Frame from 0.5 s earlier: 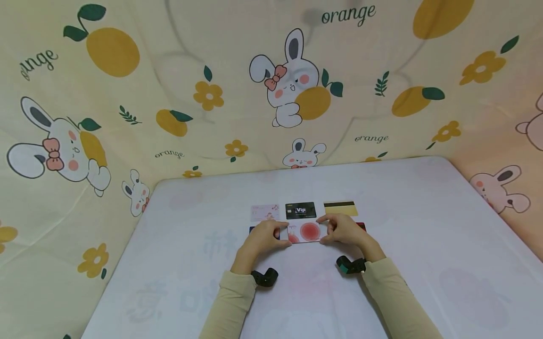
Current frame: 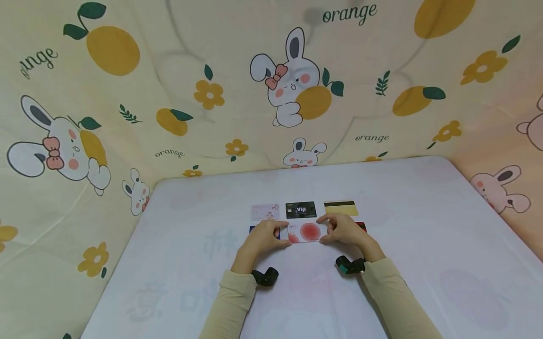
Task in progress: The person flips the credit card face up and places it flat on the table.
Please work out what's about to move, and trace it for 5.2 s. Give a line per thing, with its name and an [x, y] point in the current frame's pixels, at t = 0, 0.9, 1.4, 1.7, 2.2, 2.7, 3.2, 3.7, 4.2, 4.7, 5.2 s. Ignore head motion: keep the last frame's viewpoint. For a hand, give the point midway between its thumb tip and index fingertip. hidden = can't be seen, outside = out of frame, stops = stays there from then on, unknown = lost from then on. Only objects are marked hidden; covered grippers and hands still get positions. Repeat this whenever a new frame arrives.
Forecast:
left hand: [295, 233] [315, 222] [327, 211] [332, 209] [334, 208] [334, 209] [333, 207] [335, 206] [340, 203] [345, 204] [344, 202]
right hand: [323, 231] [339, 216] [357, 208] [359, 208] [358, 208] [358, 209] [358, 207] [358, 205] [357, 205] [353, 206] [352, 201]

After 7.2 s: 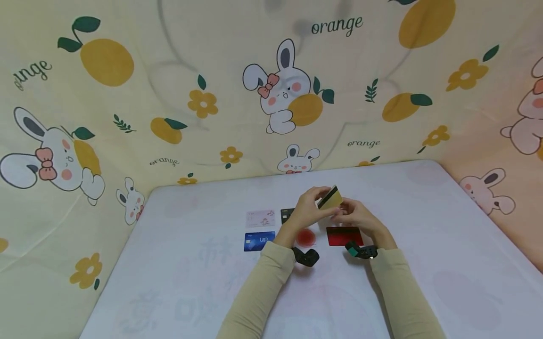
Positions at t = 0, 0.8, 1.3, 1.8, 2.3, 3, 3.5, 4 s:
right hand: [336, 210] [338, 216] [339, 214] [339, 213] [337, 212] [342, 208] [346, 207] [348, 206]

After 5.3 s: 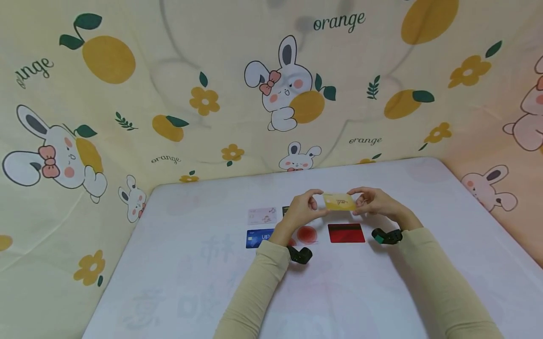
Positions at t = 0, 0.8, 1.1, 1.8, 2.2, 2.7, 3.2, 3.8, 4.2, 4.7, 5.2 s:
left hand: [331, 203] [331, 208] [331, 208] [329, 209] [329, 210] [328, 210] [328, 210] [328, 210] [328, 210] [331, 211] [337, 220]
right hand: [356, 203] [357, 206] [357, 206] [355, 207] [355, 208] [354, 207] [355, 208] [355, 208] [354, 208] [356, 209] [358, 217]

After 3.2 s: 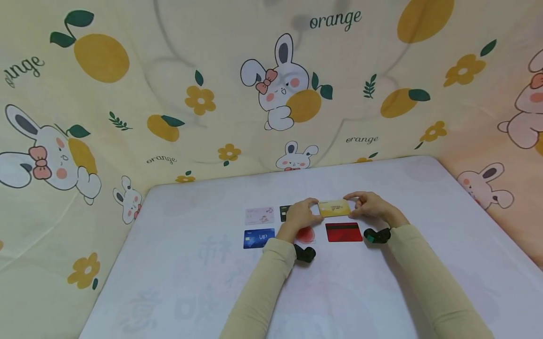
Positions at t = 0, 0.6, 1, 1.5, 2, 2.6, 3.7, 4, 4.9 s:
left hand: [325, 209] [326, 209] [325, 209] [328, 210] [334, 219] [336, 228] stops
right hand: [352, 207] [352, 207] [351, 207] [353, 208] [356, 216] [361, 226] stops

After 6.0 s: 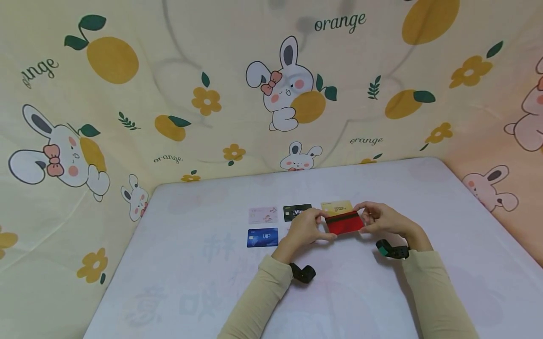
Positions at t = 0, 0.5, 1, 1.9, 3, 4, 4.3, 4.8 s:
red VIP card: [344, 222] [345, 221] [346, 220] [343, 221] [342, 219] [341, 213] stops
left hand: [337, 228] [338, 227] [339, 227] [351, 219] [353, 218] [350, 208] stops
right hand: [363, 222] [361, 218] [362, 216] [356, 220] [356, 218] [347, 219] stops

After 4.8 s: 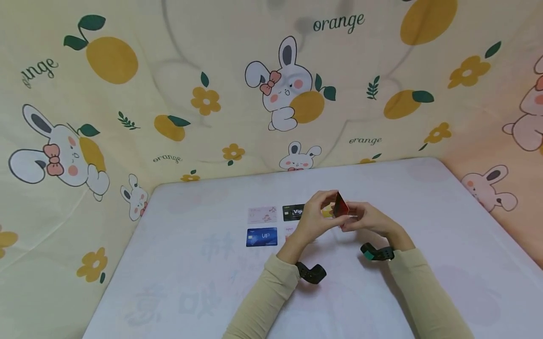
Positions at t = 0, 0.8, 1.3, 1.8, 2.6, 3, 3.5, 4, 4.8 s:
red VIP card: [341, 208] [340, 212] [340, 215] [342, 216] [346, 219] [347, 223] [346, 225] stops
left hand: [348, 204] [346, 204] [345, 205] [342, 209] [341, 216] [340, 221] [339, 225] [339, 226] [336, 230]
right hand: [343, 219] [343, 222] [345, 223] [352, 223] [360, 224] stops

